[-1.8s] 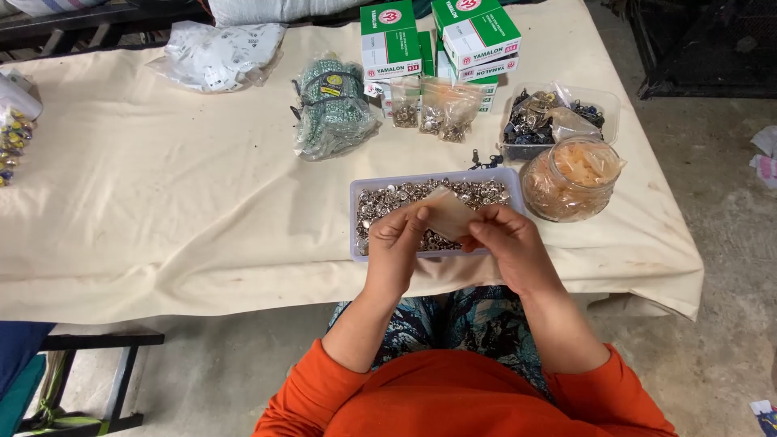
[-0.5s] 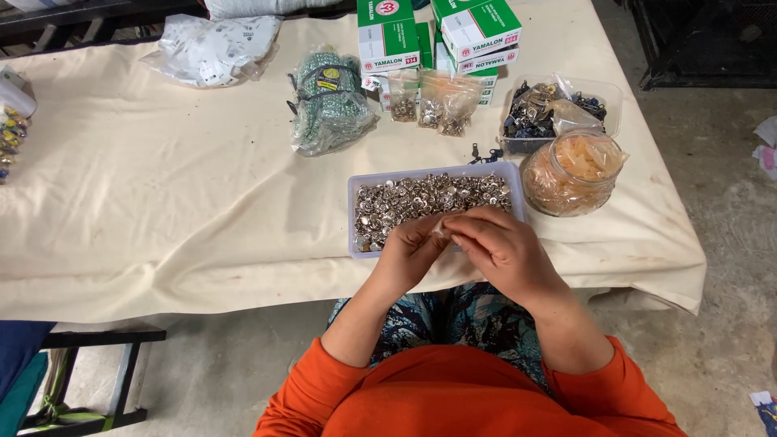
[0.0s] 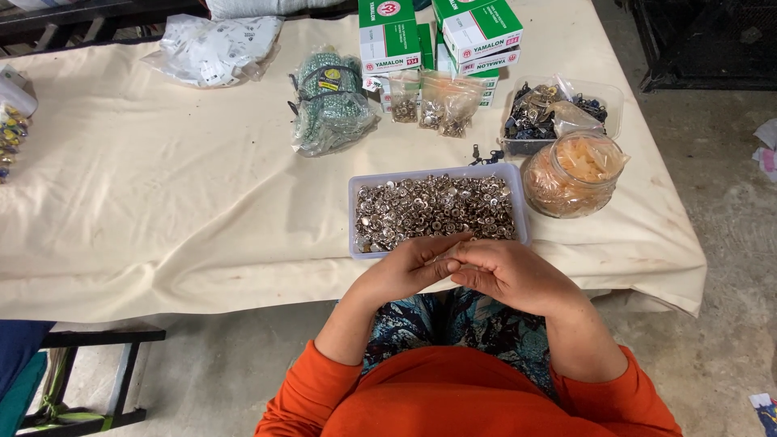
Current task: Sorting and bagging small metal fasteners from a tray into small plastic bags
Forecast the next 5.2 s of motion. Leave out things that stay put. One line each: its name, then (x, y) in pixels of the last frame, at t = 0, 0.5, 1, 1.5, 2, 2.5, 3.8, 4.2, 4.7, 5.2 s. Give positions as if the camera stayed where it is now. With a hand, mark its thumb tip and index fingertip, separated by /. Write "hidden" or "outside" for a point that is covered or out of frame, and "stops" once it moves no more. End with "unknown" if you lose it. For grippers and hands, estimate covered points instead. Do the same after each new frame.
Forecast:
small clear plastic bag: (447, 263) (444, 277) (430, 227) (426, 218) (442, 222) stops
left hand: (456, 262)/(470, 236) (460, 296)/(478, 257) (443, 246)/(442, 210) (447, 234)/(433, 194) (464, 236)/(449, 207) (465, 240)/(451, 207) (462, 234)/(449, 203) (465, 237)/(452, 206) stops
right hand: (454, 272)/(445, 265) (444, 292)/(450, 298) (465, 208)/(461, 185) (459, 204)/(455, 196) (468, 199)/(463, 194) (461, 212)/(456, 208) (473, 205)/(469, 194) (473, 200)/(468, 195) (463, 202)/(456, 200) (464, 208)/(456, 201)

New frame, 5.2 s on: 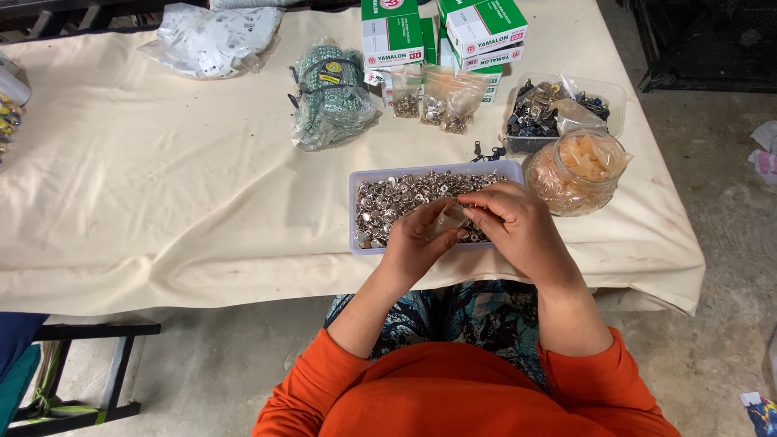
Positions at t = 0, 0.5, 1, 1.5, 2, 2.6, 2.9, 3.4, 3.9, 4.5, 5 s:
right hand: (468, 205)/(461, 197) (461, 229)/(457, 203) (473, 201)/(468, 191) (479, 191)/(473, 188) (473, 200)/(465, 193) (469, 208)/(464, 200) (474, 199)/(466, 190) (482, 195)/(481, 188) (466, 205)/(457, 198) (465, 208)/(464, 201) (480, 197)/(474, 191)

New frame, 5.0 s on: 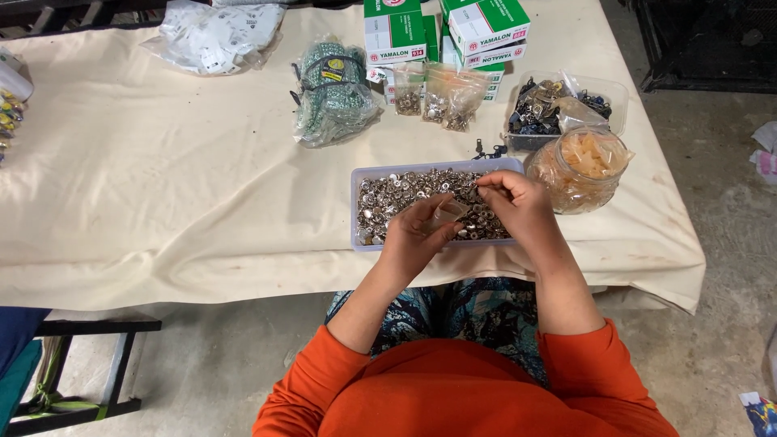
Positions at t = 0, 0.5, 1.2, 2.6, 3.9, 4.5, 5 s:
right hand: (482, 194)/(476, 188) (475, 193)/(468, 192) (484, 190)/(479, 187) (484, 191)/(483, 186) (474, 195)/(468, 186) (474, 205)/(468, 197) (468, 211)/(461, 187)

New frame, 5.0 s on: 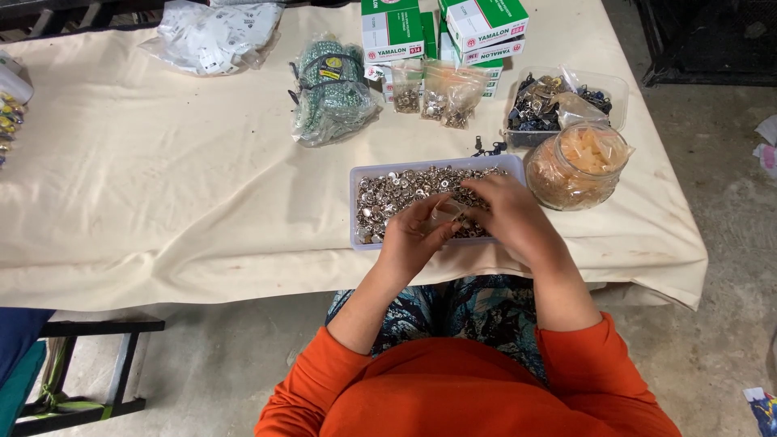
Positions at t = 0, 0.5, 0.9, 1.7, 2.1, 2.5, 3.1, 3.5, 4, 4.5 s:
right hand: (466, 209)/(459, 185) (473, 187)/(468, 186) (462, 197)/(455, 196) (468, 181)/(465, 175) (464, 206)/(465, 200) (474, 186)/(469, 184) (462, 192)/(456, 187) (461, 209)/(456, 182) (471, 188)/(469, 186) (468, 193)/(463, 186)

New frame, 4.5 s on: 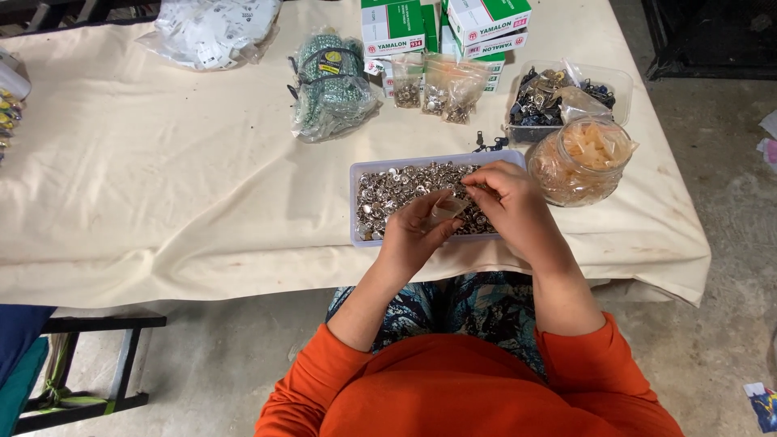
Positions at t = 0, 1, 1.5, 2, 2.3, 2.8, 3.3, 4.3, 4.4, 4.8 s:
right hand: (469, 189)/(463, 183) (476, 184)/(469, 182) (459, 194)/(455, 187) (464, 214)/(463, 202) (470, 191)/(465, 185) (467, 196)/(458, 188) (457, 199)/(456, 186) (461, 196)/(462, 187) (468, 188)/(469, 180) (460, 196)/(461, 190)

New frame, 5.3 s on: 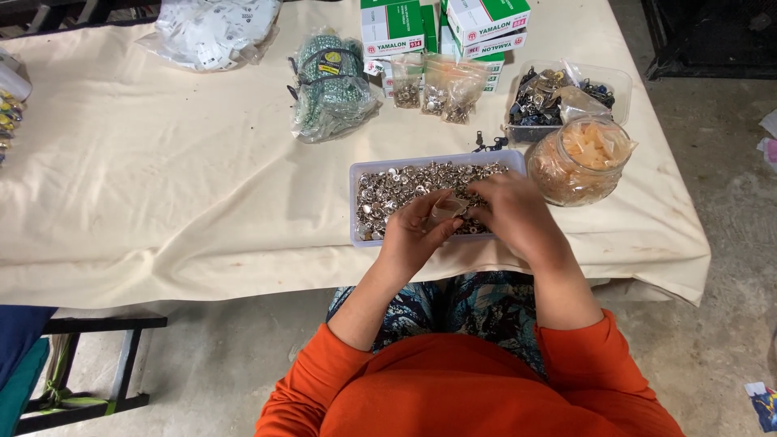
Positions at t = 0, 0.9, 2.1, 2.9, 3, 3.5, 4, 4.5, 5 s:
small clear plastic bag: (447, 210) (446, 211) (446, 208) (447, 211) (447, 211) (447, 211) (459, 208) (459, 212) (473, 133)
left hand: (467, 227)/(455, 192) (466, 227)/(456, 193) (465, 226)/(453, 192) (468, 227)/(456, 194) (469, 226)/(457, 192) (469, 226)/(454, 192) (474, 246)/(459, 194) (468, 239)/(468, 229) (465, 262)/(468, 214)
right hand: (465, 208)/(468, 191) (458, 194)/(458, 191) (472, 193)/(468, 188) (469, 194)/(457, 190) (466, 194)/(454, 191) (472, 194)/(452, 190) (462, 201)/(468, 199) (466, 210)/(463, 205) (484, 137)/(489, 130)

